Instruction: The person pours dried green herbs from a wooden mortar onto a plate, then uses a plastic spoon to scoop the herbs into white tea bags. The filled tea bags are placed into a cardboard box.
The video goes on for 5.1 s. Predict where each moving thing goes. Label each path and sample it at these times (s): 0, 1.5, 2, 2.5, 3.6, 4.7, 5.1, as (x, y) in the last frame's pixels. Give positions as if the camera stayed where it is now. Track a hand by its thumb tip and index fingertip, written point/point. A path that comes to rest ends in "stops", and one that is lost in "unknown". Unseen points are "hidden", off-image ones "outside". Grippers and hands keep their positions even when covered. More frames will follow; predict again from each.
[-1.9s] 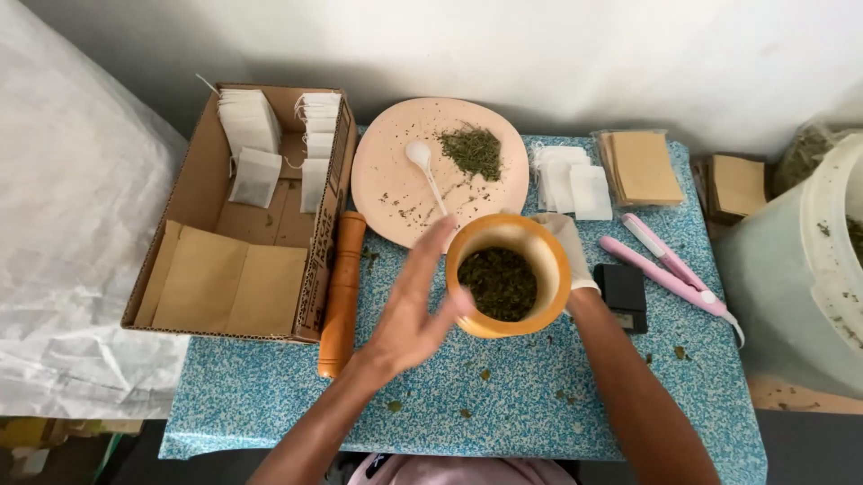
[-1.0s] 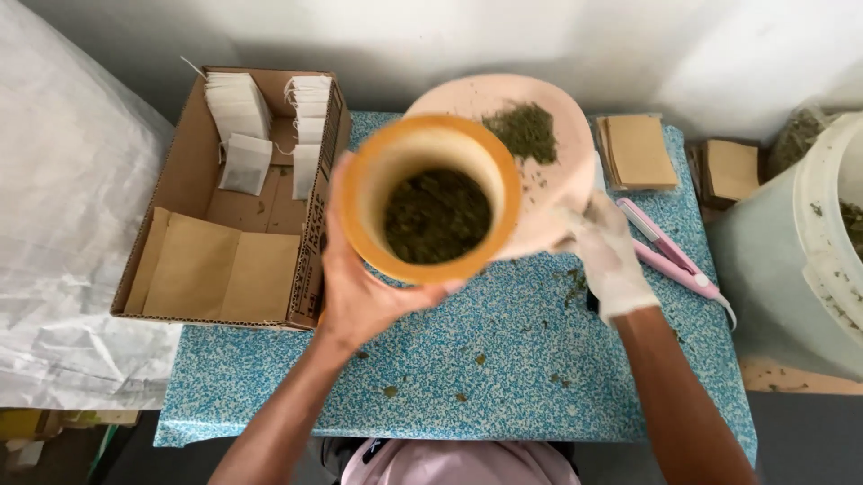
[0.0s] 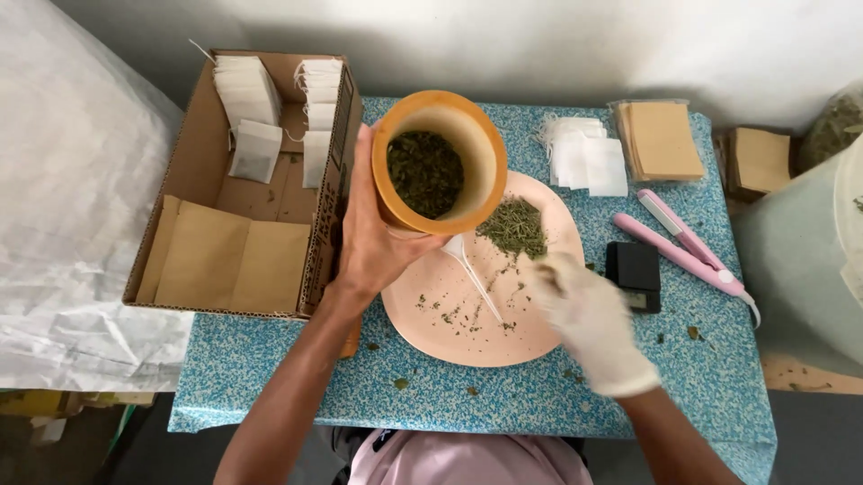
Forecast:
wooden mortar: (437, 167) (434, 204) (440, 210) (441, 212) (459, 197) (455, 207) (454, 204)
white plastic spoon: (469, 271) (465, 232) (471, 225) (481, 235) (497, 215) (492, 245) (490, 250)
left hand: (455, 228)/(356, 129) (455, 258)/(421, 182) (450, 269)/(430, 190) (442, 271)/(440, 199) (461, 255)/(464, 191) (458, 263)/(455, 204) (436, 264)/(453, 204)
right hand: (531, 267)/(548, 279) (519, 274)/(474, 205) (468, 218)/(513, 206) (561, 256)/(521, 239) (505, 220)/(523, 211) (538, 282)/(541, 249) (547, 267)/(543, 260)

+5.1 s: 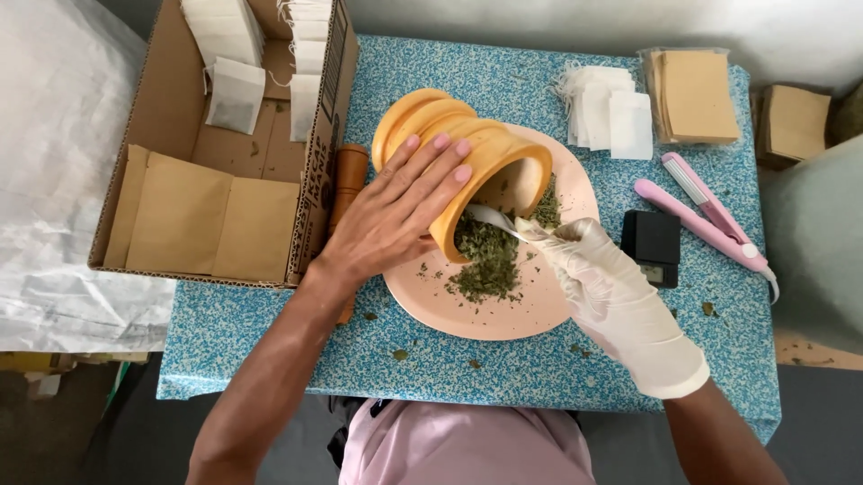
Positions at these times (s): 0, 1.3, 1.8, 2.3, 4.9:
wooden mortar: (462, 167) (446, 147) (459, 153) (451, 154) (442, 151)
white plastic spoon: (504, 222) (492, 231) (484, 201) (480, 215) (512, 242)
left hand: (439, 233)/(463, 168) (409, 201)/(452, 166) (426, 203)/(451, 174) (427, 204)/(445, 176) (432, 196)/(447, 169)
right hand: (564, 241)/(559, 233) (551, 247)/(534, 229) (487, 201)/(487, 147) (484, 208)/(533, 227) (574, 267)/(557, 249)

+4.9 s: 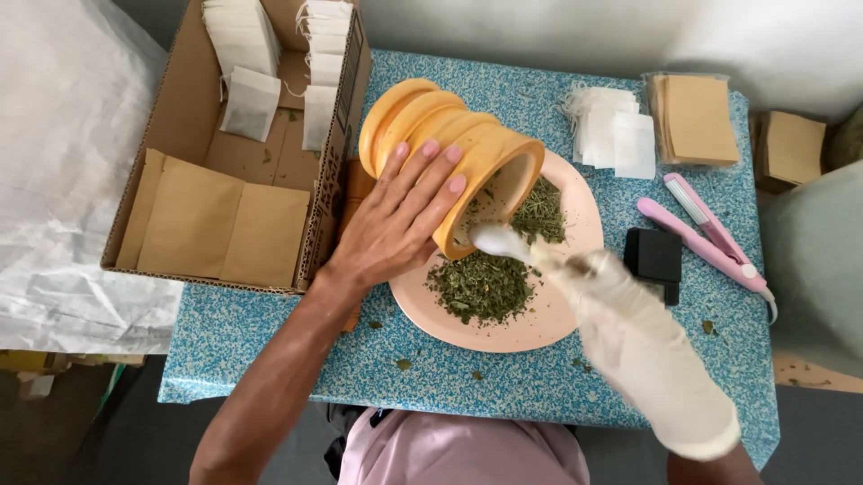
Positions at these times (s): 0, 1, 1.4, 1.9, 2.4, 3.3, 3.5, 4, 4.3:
wooden mortar: (453, 159) (468, 160) (458, 162) (441, 153) (433, 148) (457, 93) (435, 79) (427, 45) (419, 50)
white plastic spoon: (519, 249) (509, 228) (534, 240) (541, 265) (501, 280) (512, 244) stops
left hand: (441, 202)/(459, 177) (457, 209)/(457, 179) (426, 201)/(461, 186) (453, 196)/(447, 164) (454, 194)/(429, 154) (484, 167)/(377, 62) (472, 132)/(356, 45) (470, 75)/(358, 12) (459, 77)/(350, 23)
right hand: (579, 276)/(562, 258) (603, 242)/(589, 216) (582, 291)/(577, 280) (591, 314)/(572, 293) (564, 312)/(530, 286) (552, 279)/(531, 251) (550, 271)/(532, 245) (541, 274)/(532, 252) (542, 276)/(530, 252)

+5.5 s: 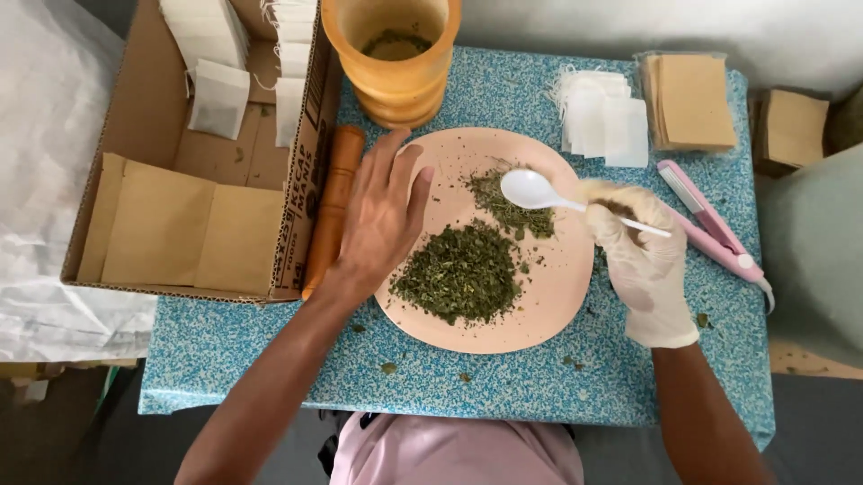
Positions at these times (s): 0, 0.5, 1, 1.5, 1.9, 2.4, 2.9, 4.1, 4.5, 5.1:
white plastic spoon: (564, 202) (577, 232) (557, 240) (529, 228) (591, 245) (586, 257) (591, 231) (524, 264) (496, 277) (473, 257)
left hand: (429, 170)/(420, 147) (447, 202)/(445, 178) (444, 200)/(440, 183) (445, 198)/(441, 182) (441, 199)/(438, 179) (440, 199)/(437, 180) (440, 197)/(437, 180) (436, 194)/(434, 179) (429, 188)/(431, 174) (435, 187)/(434, 174)
right hand: (591, 207)/(594, 200) (603, 230)/(599, 234) (577, 249)/(569, 243) (544, 251)/(537, 242) (618, 234)/(604, 232) (604, 249)/(586, 244) (614, 228)/(599, 222) (554, 265)/(537, 255) (533, 296)/(510, 276) (503, 282)/(491, 264)

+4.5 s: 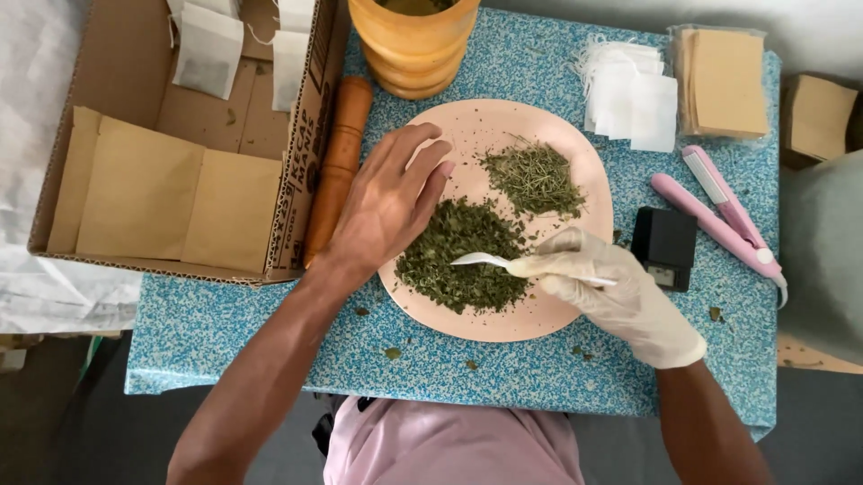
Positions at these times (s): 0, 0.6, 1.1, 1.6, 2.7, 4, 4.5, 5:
white plastic spoon: (512, 265) (489, 243) (529, 253) (545, 243) (552, 248) (583, 225) (585, 228) (566, 254)
left hand: (446, 167)/(448, 151) (452, 165)/(452, 151) (444, 154)/(443, 140) (439, 152)/(430, 159) (436, 165)/(425, 177) (445, 171)/(434, 187) (446, 175)/(432, 190) (441, 169)/(427, 185)
right hand: (551, 288)/(528, 265) (521, 272)/(508, 252) (562, 257)/(552, 255) (573, 240)/(565, 245) (591, 236)/(570, 253) (621, 217)/(601, 238) (625, 216)/(607, 240) (597, 232)/(578, 263)

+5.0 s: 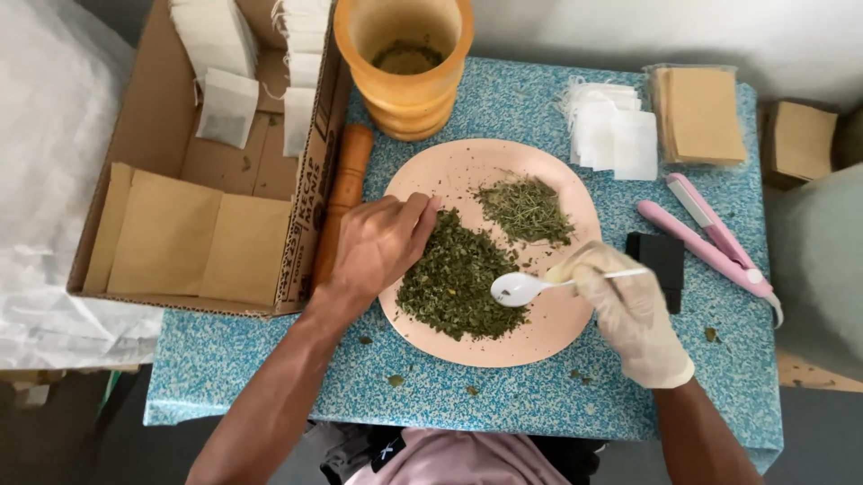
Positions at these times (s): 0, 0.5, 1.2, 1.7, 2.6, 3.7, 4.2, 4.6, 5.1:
white plastic spoon: (549, 284) (529, 250) (558, 281) (524, 272) (529, 248) stops
left hand: (433, 208)/(421, 223) (435, 207)/(422, 227) (440, 210)/(448, 196) (435, 206)/(447, 189) (424, 211)/(461, 177) (473, 207)/(519, 181) (613, 159)/(620, 117) (596, 155)/(619, 104) (632, 170)/(653, 88)
right hand: (576, 263)/(562, 291) (549, 259)/(548, 259) (591, 294)/(585, 285) (549, 287)/(546, 278) (536, 307)/(517, 265) (594, 211)/(617, 178) (602, 185)/(615, 143) (643, 165)/(640, 141) (676, 158)/(665, 130)

